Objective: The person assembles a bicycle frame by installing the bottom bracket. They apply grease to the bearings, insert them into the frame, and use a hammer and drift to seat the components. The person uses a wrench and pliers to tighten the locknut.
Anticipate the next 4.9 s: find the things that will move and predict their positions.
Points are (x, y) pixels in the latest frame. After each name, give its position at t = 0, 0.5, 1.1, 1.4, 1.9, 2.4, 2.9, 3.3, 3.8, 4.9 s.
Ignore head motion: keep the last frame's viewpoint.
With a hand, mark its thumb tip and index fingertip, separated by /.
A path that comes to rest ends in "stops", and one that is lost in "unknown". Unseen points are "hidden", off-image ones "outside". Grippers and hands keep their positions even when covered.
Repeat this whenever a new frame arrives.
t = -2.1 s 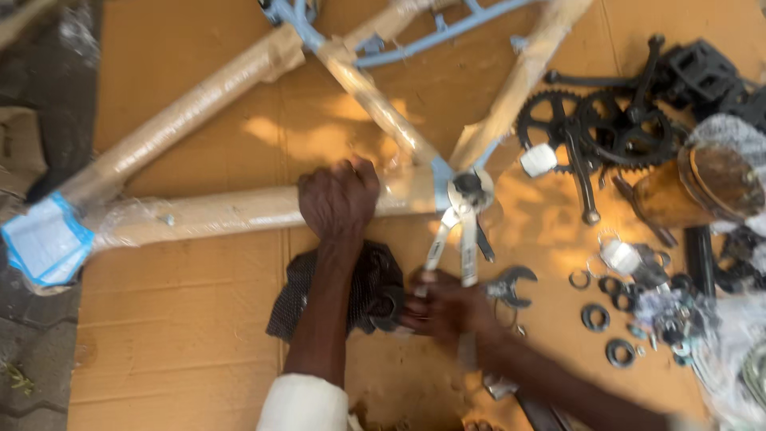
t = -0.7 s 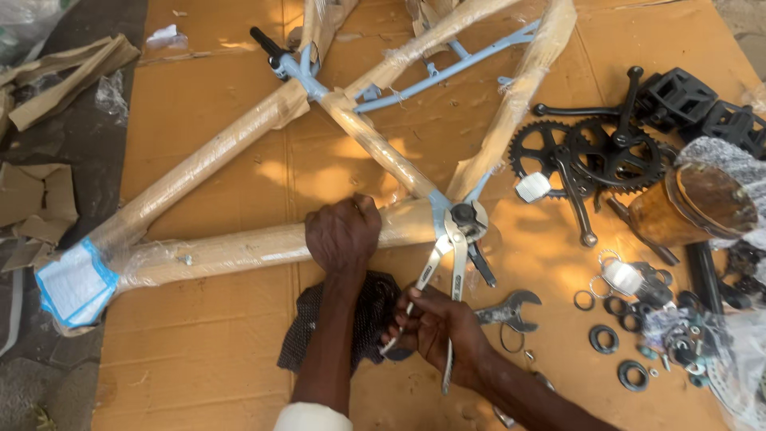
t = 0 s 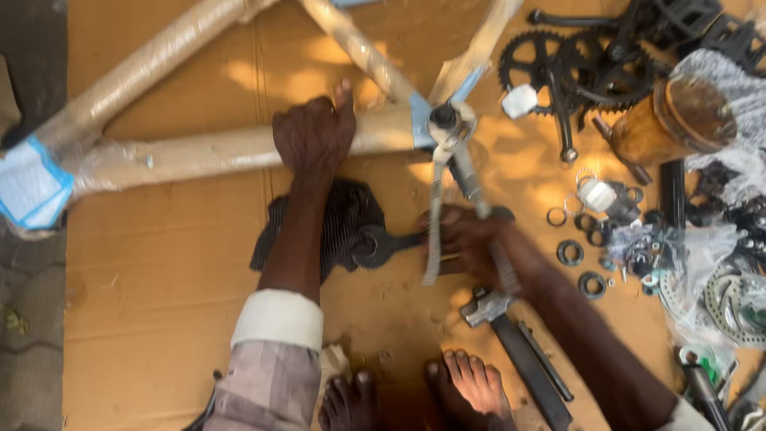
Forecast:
silver groove-joint pliers: (455, 186) (378, 252) (380, 259) stops
steel drift punch: (543, 359) (543, 359) (545, 346) (489, 208) (429, 43) (430, 44) (424, 43) (390, 46) (426, 50) (448, 44)
black-handled hammer: (515, 347) (515, 347) (515, 347) (515, 347) (503, 329) (501, 326) (501, 325) (503, 327) (510, 326) (507, 322)
left hand: (345, 89)/(329, 119) (325, 67)/(341, 102) (361, 88)/(360, 94) (465, 140)/(501, 163) (435, 33)/(420, 20) (413, 30)/(399, 20) (410, 41)/(417, 33) (407, 43)/(419, 35) (422, 2)/(432, 66) (444, 43)/(450, 65)
right hand: (454, 219)/(429, 221) (426, 300)/(414, 255) (535, 312)/(536, 304) (568, 181)/(559, 166) (486, 330)/(507, 285) (485, 340)/(514, 290) (486, 337)/(511, 288) (487, 336)/(511, 287) (498, 336)/(517, 299) (518, 321)/(528, 295)

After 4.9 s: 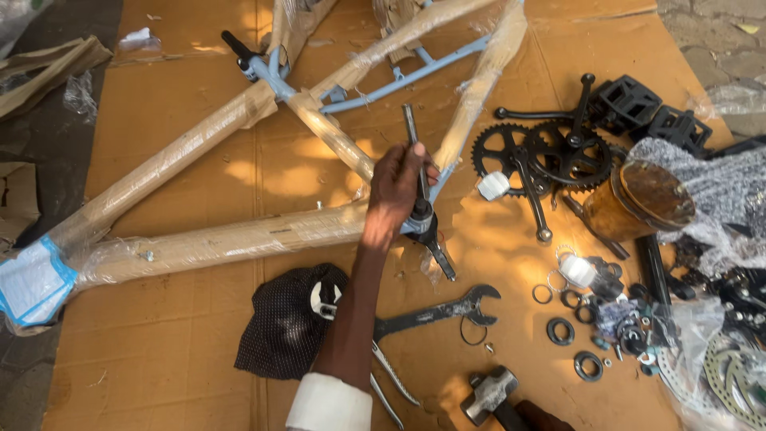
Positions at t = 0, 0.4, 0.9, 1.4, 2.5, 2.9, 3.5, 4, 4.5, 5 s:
steel drift punch: (416, 153) (422, 154) (430, 154) (434, 156) (438, 158) (440, 157) (442, 158) (446, 161) (452, 163) (454, 167)
black-handled hammer: (505, 412) (593, 193) (541, 57) (497, 41) (616, 41) outside (591, 79) (560, 85) (567, 36) (548, 54)
left hand: (418, 145)/(426, 161) (424, 154)/(434, 163) (430, 157)/(442, 166) (435, 158)/(445, 169) (439, 159)/(449, 172) (440, 161)/(451, 173) (441, 164)/(450, 177) (446, 166)/(456, 179) (451, 169)/(462, 183) (450, 171)/(461, 186)
right hand: (519, 408)/(527, 377) (564, 228)/(571, 203) (528, 81)/(539, 62) (516, 84)/(524, 62) (577, 56)/(599, 38) (573, 55)/(592, 35) (554, 76)/(575, 53) (539, 87)/(561, 59) (533, 96)/(547, 73) (543, 104)/(548, 81)

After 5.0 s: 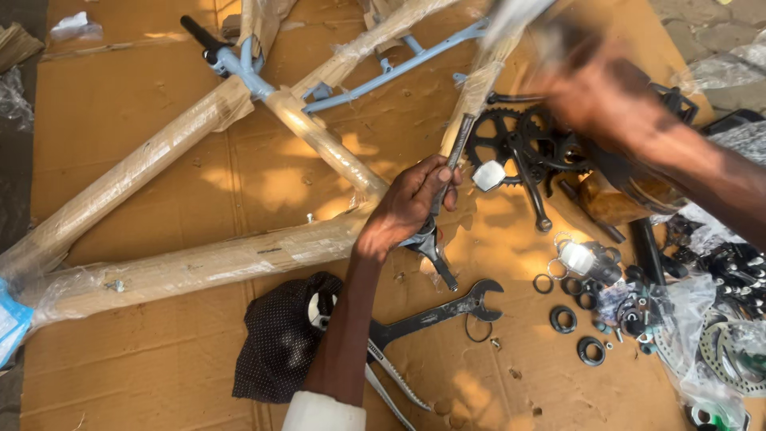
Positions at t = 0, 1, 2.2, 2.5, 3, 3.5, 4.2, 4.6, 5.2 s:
steel drift punch: (451, 164) (453, 172) (458, 180) (457, 181) (460, 184) (460, 187) (471, 305) (430, 355) (430, 355)
black-handled hammer: (551, 42) (535, 103) (652, 126) (582, 103) (599, 98) (582, 144) (520, 339) (539, 352) (539, 352)
left hand: (448, 168)/(459, 183) (450, 174)/(458, 192) (454, 180)/(461, 201) (455, 181)/(461, 202) (460, 185)/(466, 202) (456, 187)/(463, 206) (453, 313)/(445, 315) (414, 291)/(408, 291) (408, 284)/(404, 284)
right hand: (542, 94)/(544, 69) (558, 96)/(545, 78) (641, 52)/(642, 50) (588, 120)/(584, 104) (605, 91)/(599, 93) (566, 164)/(563, 129) (492, 280)/(497, 268) (426, 275)/(430, 282) (444, 274)/(443, 259)

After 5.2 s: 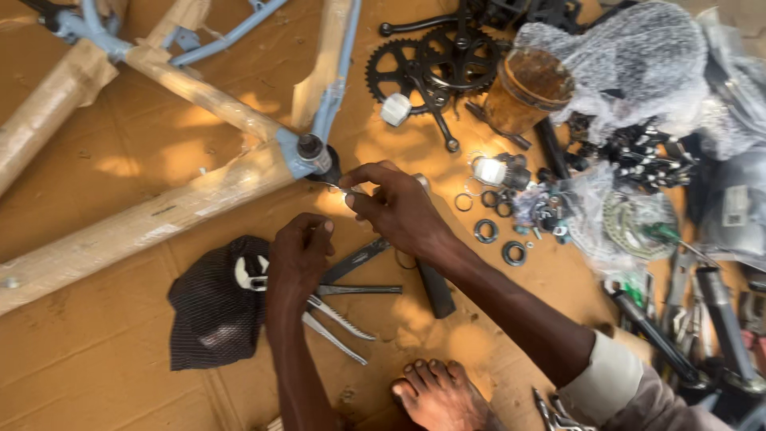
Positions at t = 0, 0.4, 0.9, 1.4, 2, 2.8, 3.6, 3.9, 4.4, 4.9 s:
black bottom bracket lockring: hidden hidden hidden hidden (555, 235) (455, 144) (320, 130) stops
clear plastic bag: (592, 206) (594, 191) (597, 208) (593, 184) stops
left hand: (331, 225)/(331, 228) (354, 224)/(359, 219) (359, 222)/(364, 218) (384, 217)/(387, 214) (346, 203)/(351, 208) (328, 192)/(340, 201) stops
right hand: (361, 206)/(359, 193) (545, 203)/(542, 190) (594, 199)/(614, 185) (528, 197)/(546, 178) (549, 233)/(558, 212) (474, 138)/(461, 138) (321, 157)/(296, 127) (321, 159)/(293, 129) (324, 156)/(295, 130) (314, 160)/(317, 119)

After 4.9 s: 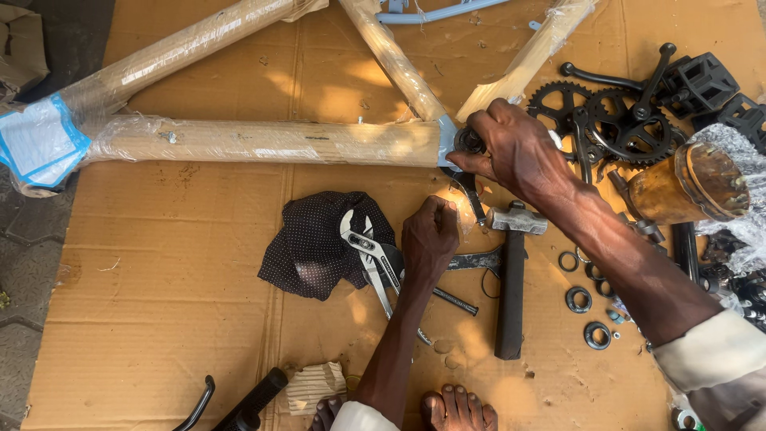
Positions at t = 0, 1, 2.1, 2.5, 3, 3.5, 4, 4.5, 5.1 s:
left hand: (449, 204)/(450, 212) (449, 203)/(448, 212) (448, 202)/(447, 211) (449, 202)/(446, 211) (448, 203)/(446, 213) (442, 195)/(437, 198) (486, 148)/(474, 119) (460, 158)/(483, 137) (476, 152)/(462, 127)
right hand: (457, 168)/(478, 132) (466, 166)/(458, 125) (450, 156)/(501, 147) (449, 166)/(485, 131) (519, 162)/(507, 145) (514, 155)/(496, 142) (486, 233)/(470, 220) (422, 292)/(424, 264) (423, 292)/(427, 265)

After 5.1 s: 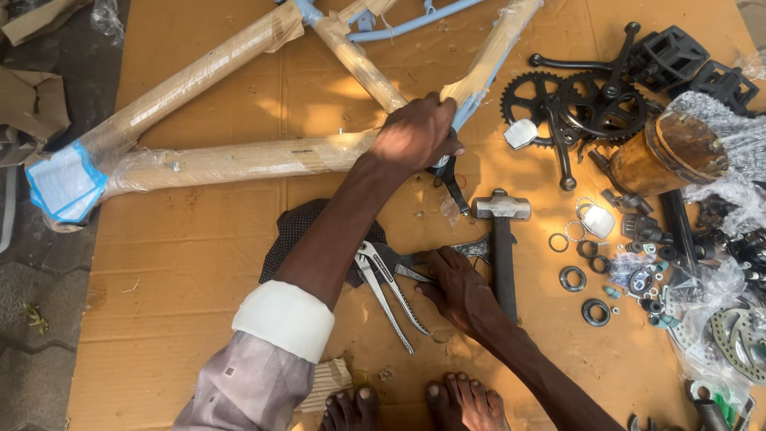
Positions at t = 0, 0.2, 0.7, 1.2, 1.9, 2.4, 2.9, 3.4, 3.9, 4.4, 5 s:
silver groove-joint pliers: (379, 275) (379, 275) (381, 273) (471, 237) (492, 220) (477, 195) (497, 203) (482, 182) (480, 181) (450, 188) (408, 183)
left hand: (456, 148)/(440, 127) (447, 164)/(455, 123) (452, 155)/(441, 125) (439, 175)/(457, 125) (455, 157)/(441, 127) (459, 187)/(473, 202) (424, 159)/(427, 168) (342, 121)/(336, 142) (341, 117)/(333, 126) (342, 120)/(337, 137) (343, 121)/(338, 145)
right hand: (420, 286)/(421, 260) (410, 292)/(417, 262) (402, 313)/(403, 261) (472, 280)/(460, 261) (491, 267)/(484, 237) (505, 247)/(501, 219) (501, 243)/(482, 237) (517, 197)/(473, 207) (520, 183)/(478, 203) (449, 207)/(419, 220) (387, 189)/(372, 186)

